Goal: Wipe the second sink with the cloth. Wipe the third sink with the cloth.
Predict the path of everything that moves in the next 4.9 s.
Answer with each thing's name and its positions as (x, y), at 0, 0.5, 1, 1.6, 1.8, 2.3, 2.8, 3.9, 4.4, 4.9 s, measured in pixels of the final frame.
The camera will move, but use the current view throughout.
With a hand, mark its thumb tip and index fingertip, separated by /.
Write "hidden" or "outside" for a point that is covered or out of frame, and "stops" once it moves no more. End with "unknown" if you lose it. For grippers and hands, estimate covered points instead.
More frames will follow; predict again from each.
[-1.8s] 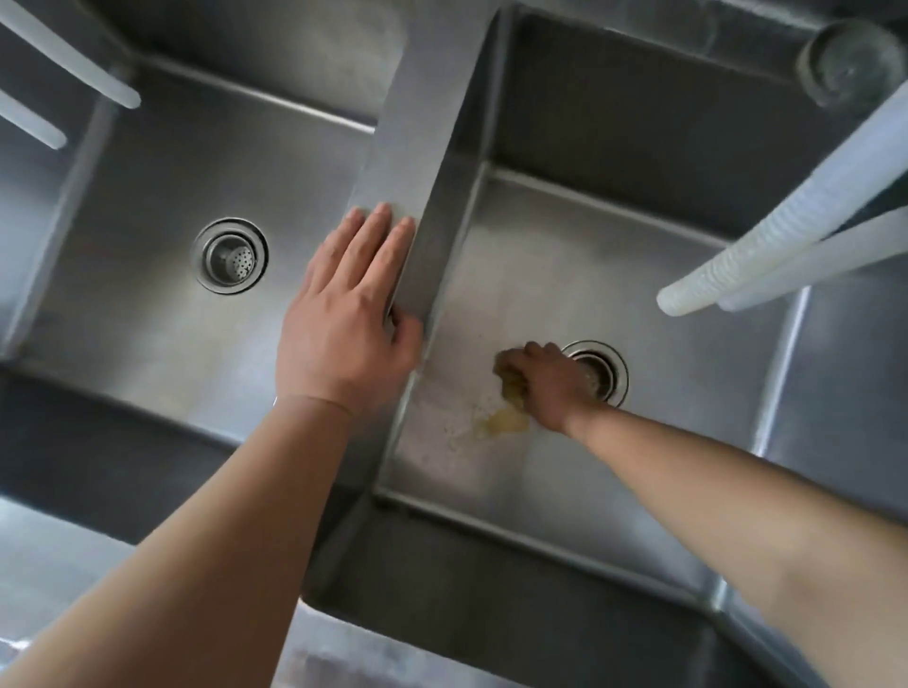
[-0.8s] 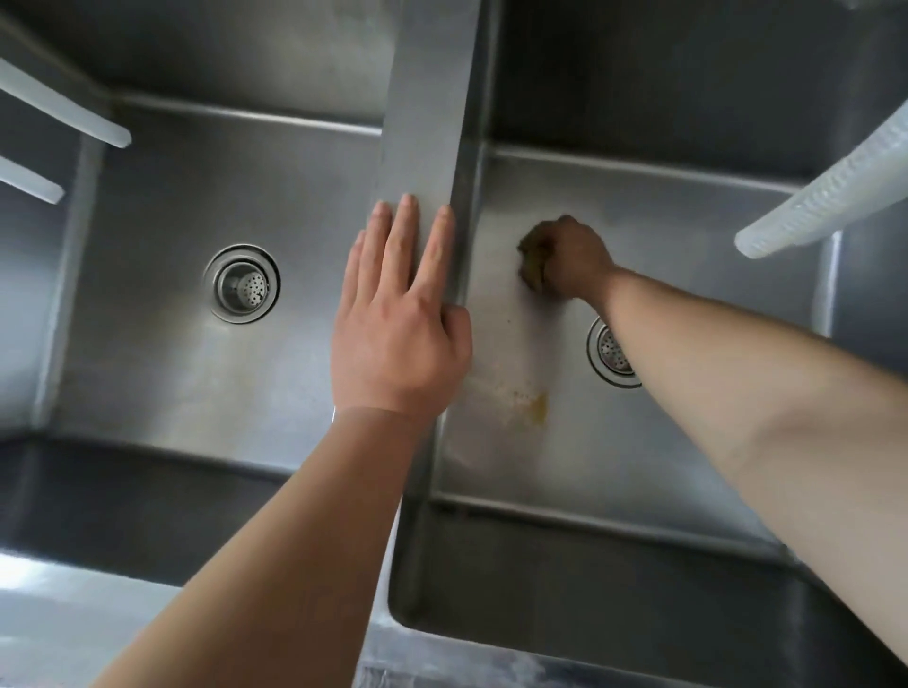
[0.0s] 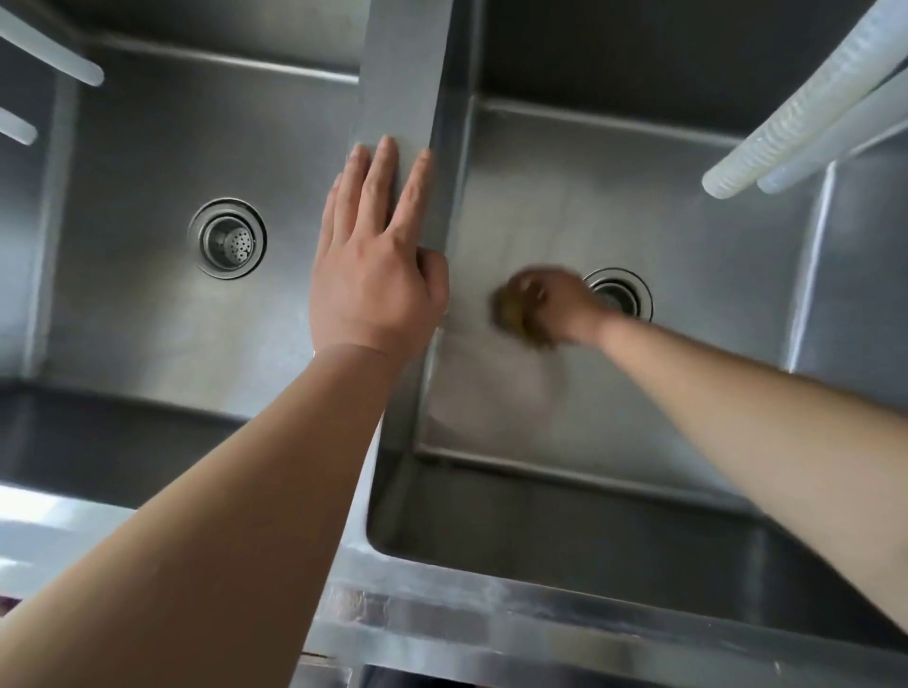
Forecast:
yellow cleaning cloth: (518, 312) (475, 374) (501, 288) (466, 216) (446, 369) (442, 451) (682, 511) outside outside outside
right hand: (532, 302)/(514, 297) (489, 395)/(460, 374) (515, 277)/(496, 263) (474, 244)/(466, 197) (467, 385)/(443, 357) (447, 459)/(436, 453) (691, 495)/(649, 485) unknown

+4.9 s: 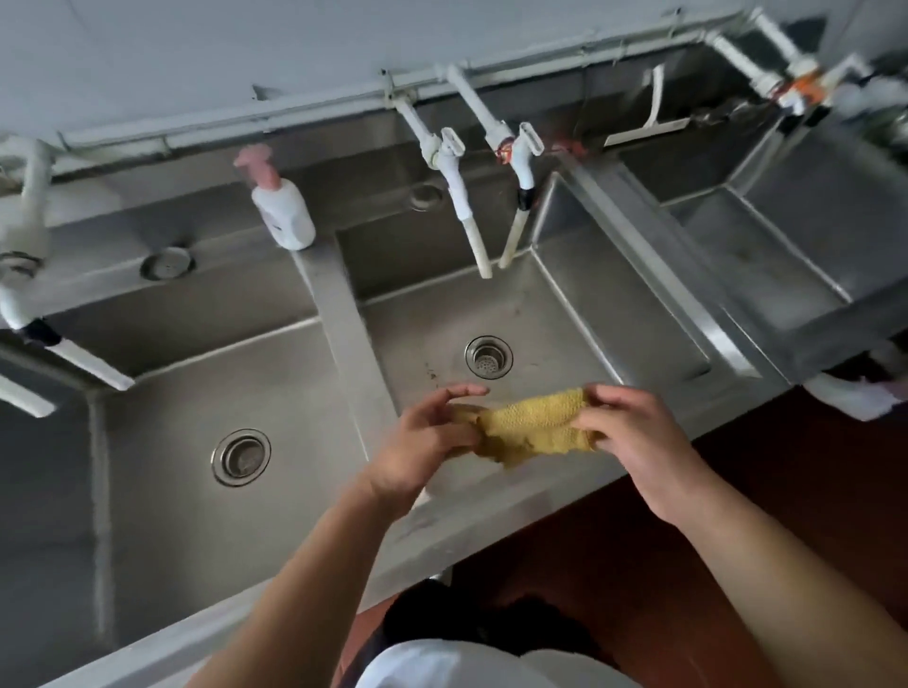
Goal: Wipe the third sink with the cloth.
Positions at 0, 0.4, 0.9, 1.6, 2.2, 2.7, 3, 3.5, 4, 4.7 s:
yellow cleaning cloth: (533, 426) (609, 351) (571, 354) (500, 283) (553, 337) (490, 261) (518, 259) (561, 323) (580, 400) (568, 390)
left hand: (482, 442)/(489, 399) (595, 351)/(595, 334) (557, 340)/(553, 349) (516, 278)/(508, 277) (563, 339)/(560, 346) (508, 255)/(505, 259) (539, 264)/(538, 266) (583, 340)/(583, 339) (578, 420)/(588, 421) (459, 443)/(438, 430)
right hand: (572, 422)/(552, 413) (622, 329)/(619, 308) (645, 270)/(631, 256) (575, 229)/(569, 199) (579, 227)/(571, 202) (582, 226)/(573, 206) (582, 226)/(573, 207) (583, 228)/(576, 207) (592, 233)/(573, 214) (559, 402)/(576, 383)

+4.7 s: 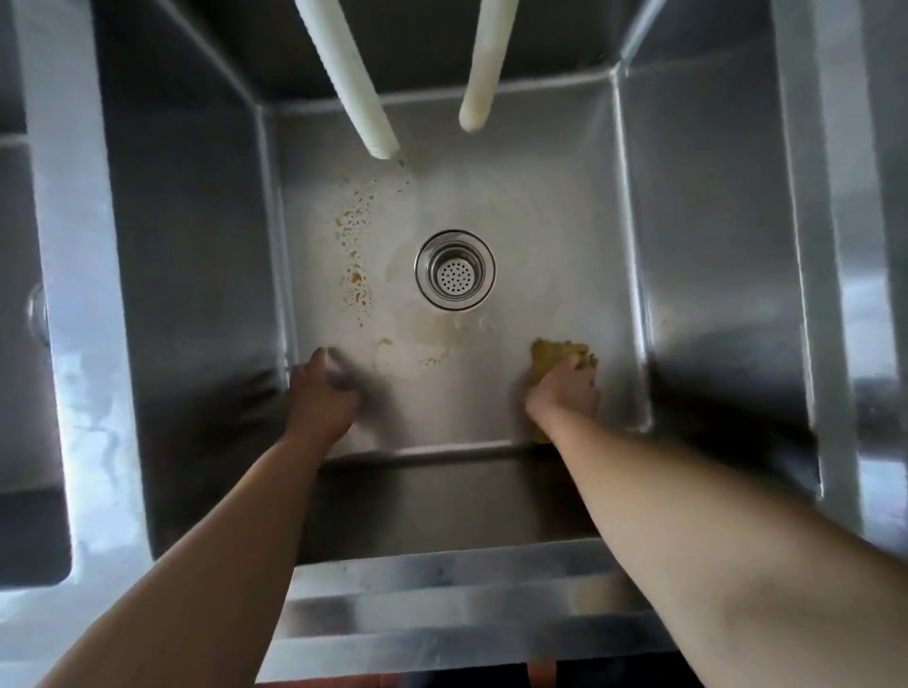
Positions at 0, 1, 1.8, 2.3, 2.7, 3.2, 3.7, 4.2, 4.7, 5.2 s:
yellow cleaning cloth: (559, 363) (508, 281) (472, 354) (529, 217) (513, 129) (461, 266) (468, 105) (453, 274) (352, 145) (432, 254)
left hand: (349, 400)/(336, 364) (382, 398)/(343, 350) (388, 393)/(348, 345) (392, 391)/(351, 342) (390, 385)/(351, 341) (392, 383)/(351, 338) (392, 397)/(351, 334) (396, 393)/(350, 332) (400, 386)/(350, 330) (392, 378)/(349, 330)
right hand: (533, 380)/(578, 355) (514, 284)/(505, 261) (456, 364)/(490, 352) (526, 195)/(540, 202) (499, 140)/(508, 136) (469, 271)/(460, 267) (467, 134)/(474, 110) (474, 260)/(454, 275) (355, 165)/(347, 145) (458, 250)/(438, 276)

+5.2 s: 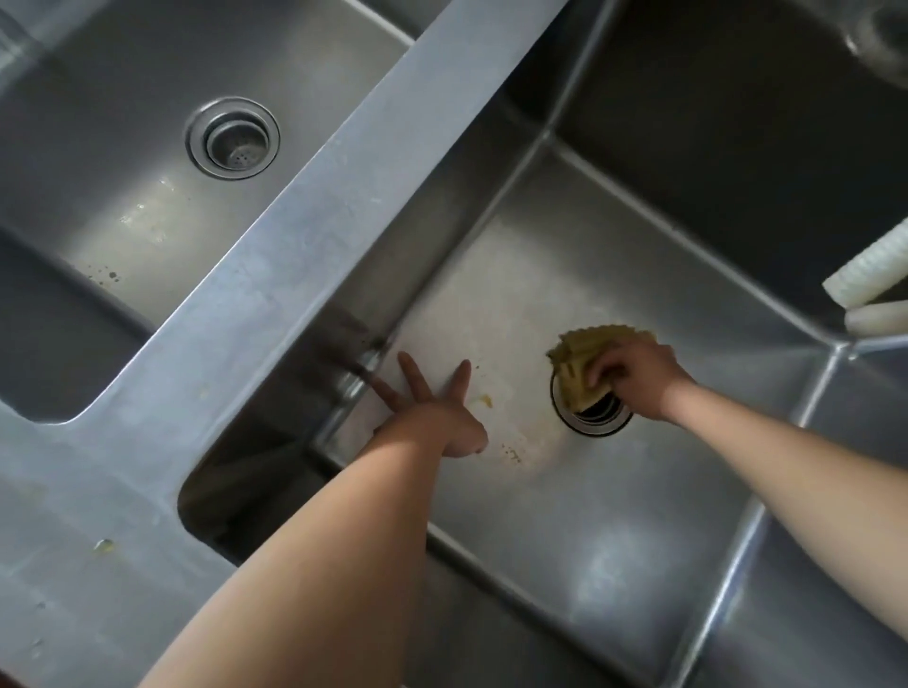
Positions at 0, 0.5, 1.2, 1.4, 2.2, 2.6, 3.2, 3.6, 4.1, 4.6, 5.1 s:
yellow cleaning cloth: (590, 362) (616, 225) (539, 350) (619, 349) (594, 365) (641, 424) (705, 457) (664, 423) (656, 390) stops
left hand: (471, 441)/(460, 362) (474, 442)/(463, 360) (483, 437)/(466, 361) (481, 445)/(467, 361) (485, 448)/(471, 358) (500, 401)/(483, 351) (655, 440)/(697, 437) (641, 403)/(686, 346) (633, 370)/(654, 359) (617, 386)/(641, 374) (636, 409)/(644, 382)
right hand: (616, 378)/(582, 384) (598, 239)/(610, 229) (566, 358)/(535, 363) (658, 348)/(628, 332) (599, 391)/(593, 367) (651, 459)/(646, 407) (730, 435)/(725, 423) (667, 437)/(674, 400) (679, 394)/(674, 367) (659, 397)/(655, 380) (678, 402)/(664, 392)

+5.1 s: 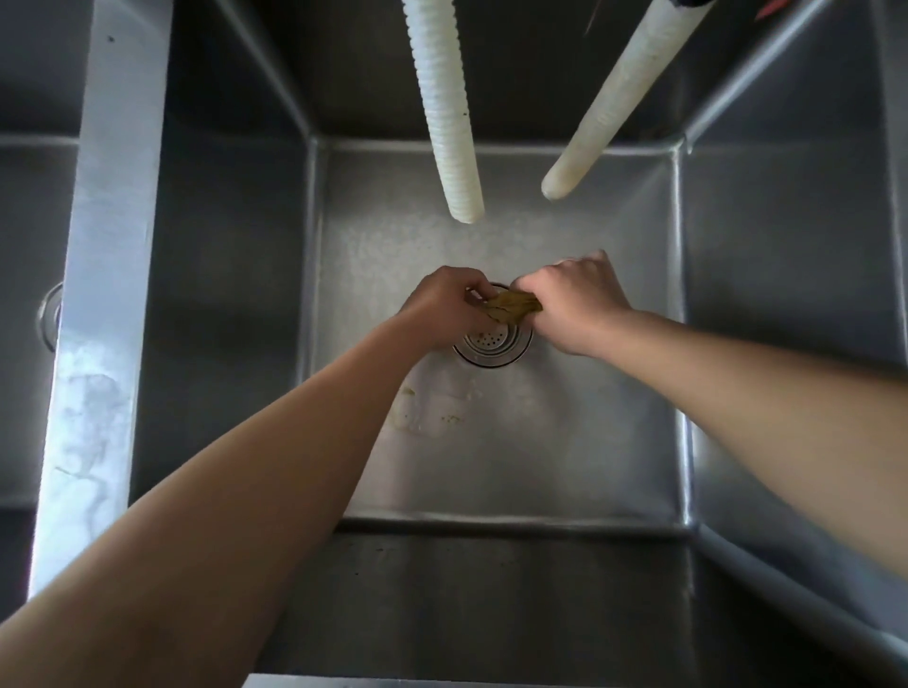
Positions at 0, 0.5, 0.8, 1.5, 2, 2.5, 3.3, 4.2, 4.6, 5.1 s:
yellow cleaning cloth: (508, 305) (505, 309) (509, 316) (523, 337) (528, 196) (440, 271) (377, 412) (523, 317) (582, 412) (566, 369)
left hand: (505, 331)/(497, 307) (506, 327)/(497, 303) (500, 341)/(499, 304) (535, 348)/(508, 318) (398, 267)/(397, 231) (365, 433)/(353, 400) (418, 433)/(378, 403) (523, 316)/(530, 295) (566, 397)/(584, 376) (476, 384)/(474, 349)
right hand: (532, 305)/(521, 302) (538, 303)/(523, 301) (516, 344)/(508, 309) (523, 343)/(518, 318) (554, 203)/(550, 187) (457, 311)/(426, 286) (525, 401)/(524, 334) (609, 431)/(631, 393) (598, 403)/(565, 389) (568, 367)/(569, 358)

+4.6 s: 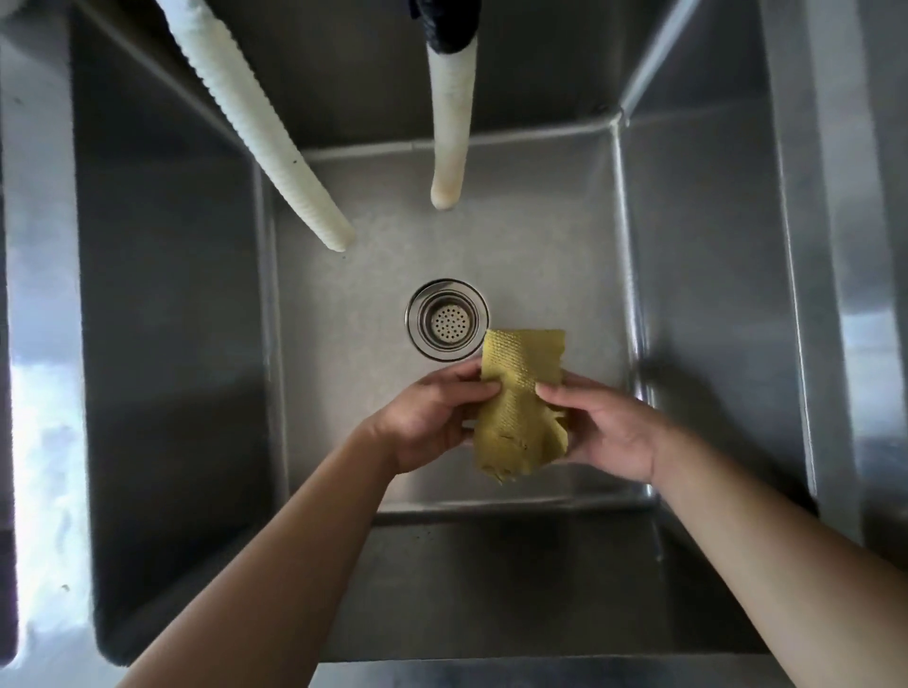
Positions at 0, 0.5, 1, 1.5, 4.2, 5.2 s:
yellow cleaning cloth: (521, 401) (511, 359) (515, 296) (408, 379) (460, 358) outside
left hand: (502, 389)/(522, 366) (425, 382)/(424, 347) (352, 454)/(337, 403) (360, 444)/(342, 396) (136, 491)/(103, 427) outside
right hand: (530, 393)/(509, 380) (513, 356)/(512, 348) (523, 308)/(524, 299) (426, 367)/(407, 365) (422, 365)/(427, 360) outside

